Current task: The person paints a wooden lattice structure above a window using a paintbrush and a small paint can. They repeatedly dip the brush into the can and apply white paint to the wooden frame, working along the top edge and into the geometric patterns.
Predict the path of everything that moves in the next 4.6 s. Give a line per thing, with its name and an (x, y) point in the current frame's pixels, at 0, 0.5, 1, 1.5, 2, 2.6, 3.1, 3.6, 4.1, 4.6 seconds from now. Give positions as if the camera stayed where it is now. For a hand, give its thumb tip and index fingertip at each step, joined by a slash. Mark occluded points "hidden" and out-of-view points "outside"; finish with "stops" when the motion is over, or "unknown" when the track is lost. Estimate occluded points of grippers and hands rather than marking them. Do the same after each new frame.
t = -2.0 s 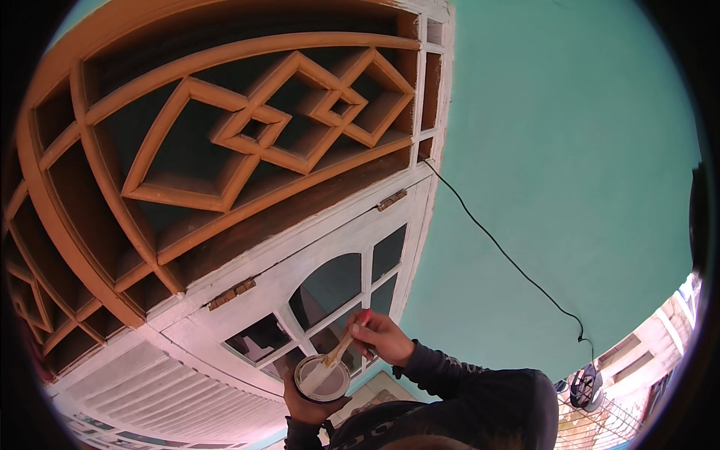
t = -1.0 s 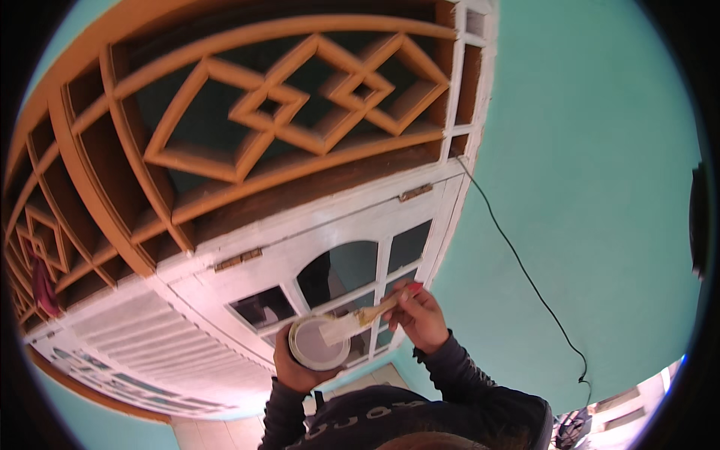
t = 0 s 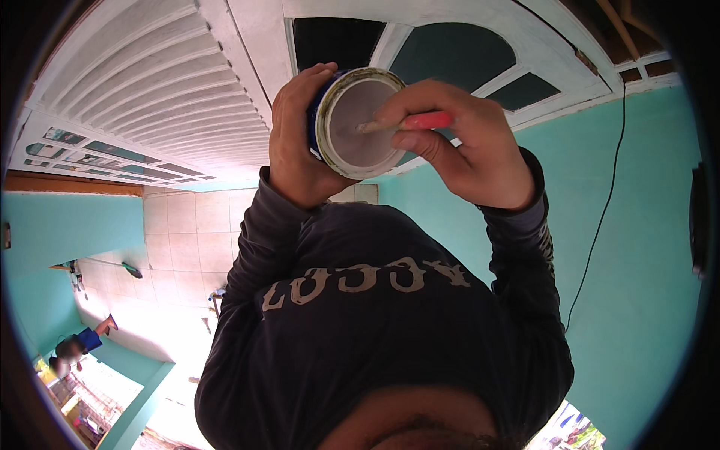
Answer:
small blue paint can: (358, 123) (349, 118) (344, 115) (341, 108) (341, 104) (347, 108) (349, 106) (347, 104) (346, 107) (353, 110)
paintbrush with red-tipped wooden handle: (399, 124) (388, 124) (378, 99) (368, 73) (395, 99) (409, 104) (411, 130) (452, 123) (431, 104) (432, 92)
left hand: (377, 157)/(330, 71) (370, 152)/(320, 71) (361, 142)/(311, 69) (358, 132)/(314, 68) (353, 127)/(309, 64) (355, 138)/(311, 66) (356, 142)/(314, 64) (352, 146)/(316, 67) (356, 148)/(312, 68) (358, 147)/(320, 67)
right hand: (397, 137)/(393, 115) (387, 142)/(389, 118) (376, 110)/(378, 88) (349, 87)/(355, 62) (390, 110)/(394, 99) (444, 109)/(423, 111) (463, 140)/(447, 159) (514, 147)/(508, 158) (462, 119)/(466, 110) (442, 87)/(437, 81)

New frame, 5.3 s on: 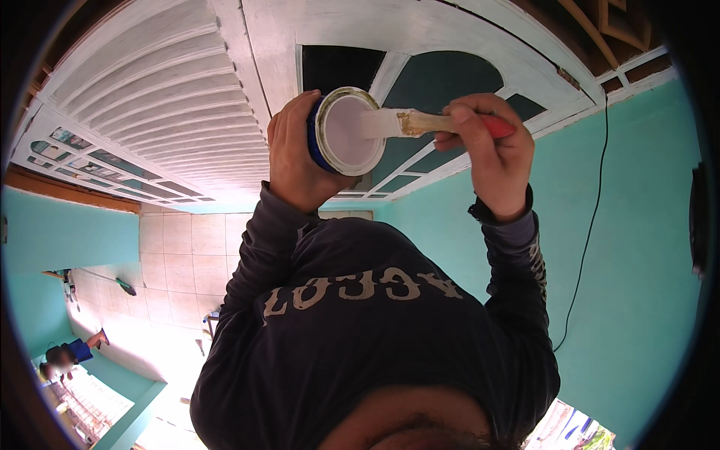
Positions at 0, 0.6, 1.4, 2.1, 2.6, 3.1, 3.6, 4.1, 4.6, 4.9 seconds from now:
small blue paint can: (347, 132) (359, 118) (408, 99) (340, 16) (338, 18) (337, 18) (338, 17) (345, 17) stops
paintbrush with red-tipped wooden handle: (433, 124) (449, 148) (493, 123) hidden hidden hidden hidden hidden hidden hidden
left hand: (351, 169)/(318, 93) (365, 160)/(334, 77) (421, 159)/(395, 50) (356, 71)/outside (354, 72)/outside (350, 73)/outside (351, 76)/outside (356, 79)/outside (361, 75)/outside (362, 74)/outside
right hand: (457, 110)/(447, 109) (475, 178)/(474, 157) (560, 144)/(545, 129) unknown

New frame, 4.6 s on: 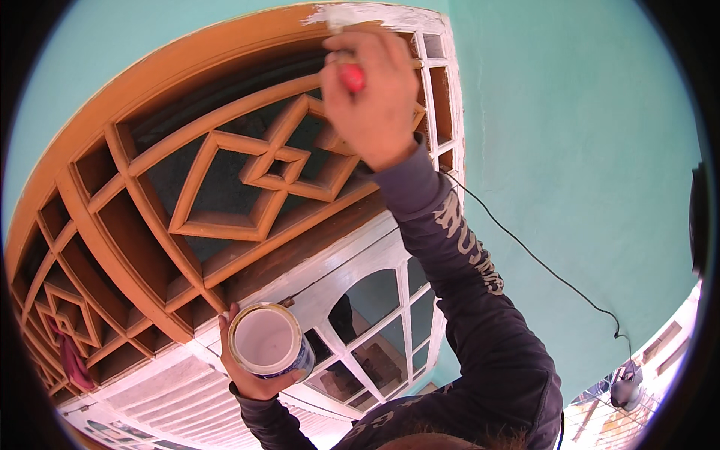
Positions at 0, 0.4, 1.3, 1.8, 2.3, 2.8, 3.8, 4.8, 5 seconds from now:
paintbrush with red-tipped wooden handle: (345, 60) (370, 47) (372, 50) (359, 48) (347, 45) (324, 51) (323, 47) (309, 49) (307, 48)
right hand: (333, 67)/(334, 44) (362, 46)/(362, 34) (357, 58)/(354, 41) (348, 57)/(346, 41) (343, 59)/(334, 44) (324, 64)/(310, 51) (318, 61)/(311, 47) (307, 63)/(296, 51) (305, 63)/(294, 51)

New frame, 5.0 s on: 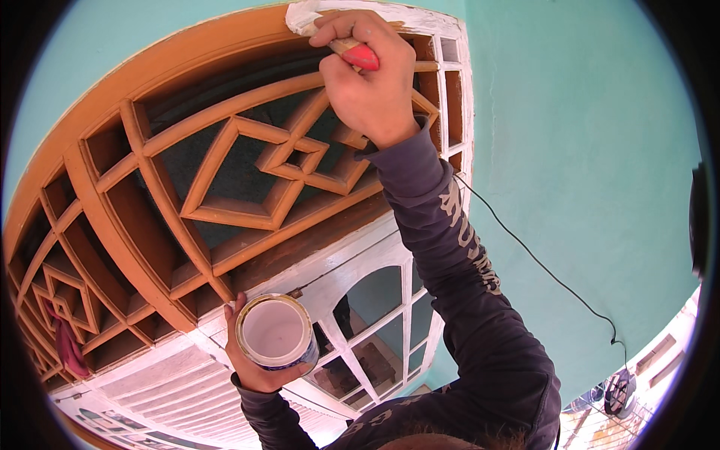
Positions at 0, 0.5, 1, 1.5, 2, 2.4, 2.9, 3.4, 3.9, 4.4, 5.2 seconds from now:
paintbrush with red-tipped wooden handle: (336, 42) (318, 43) (302, 45) (272, 54) (332, 46) (286, 46) (252, 67) (253, 61) (183, 95) outside (279, 10)
left hand: (308, 368)/(232, 298) (309, 367)/(232, 299) (310, 365)/(233, 299) (306, 358)/(260, 302) (309, 359)/(260, 302) (311, 360)/(257, 300) (307, 359)/(258, 301) (311, 358)/(252, 298) unknown
right hand: (332, 56)/(323, 43) (321, 56)/(303, 41) (299, 60)/(288, 48) (278, 69)/(257, 57) (325, 58)/(318, 42) (283, 55)/(270, 41) (254, 75)/(239, 61) (247, 79)/(240, 61) (193, 102)/(174, 90) outside outside

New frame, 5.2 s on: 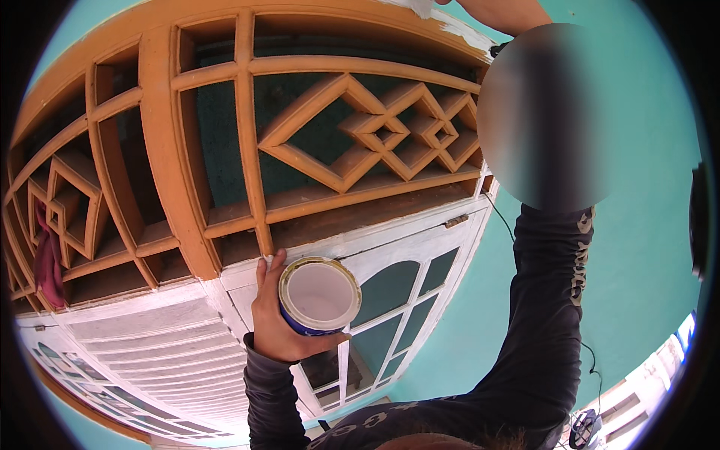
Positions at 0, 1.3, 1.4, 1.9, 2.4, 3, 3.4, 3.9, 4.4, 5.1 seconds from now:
left hand: (340, 332)/(292, 257) (338, 331)/(291, 258) (341, 330)/(295, 256) (341, 329)/(291, 253) (343, 330)/(299, 257) (341, 330)/(299, 260) (345, 330)/(306, 261) unknown

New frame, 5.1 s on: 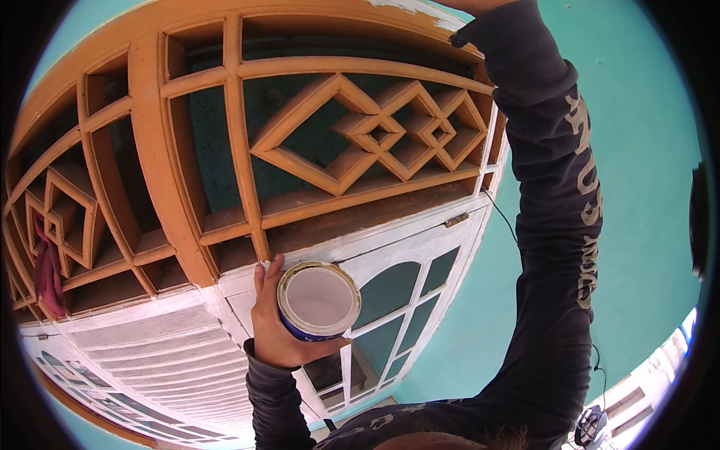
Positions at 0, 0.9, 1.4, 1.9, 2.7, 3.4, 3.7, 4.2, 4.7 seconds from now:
left hand: (338, 337)/(301, 269) (339, 337)/(297, 270) (345, 337)/(301, 266) (328, 337)/(280, 269) (337, 337)/(296, 268) (333, 336)/(282, 261) stops

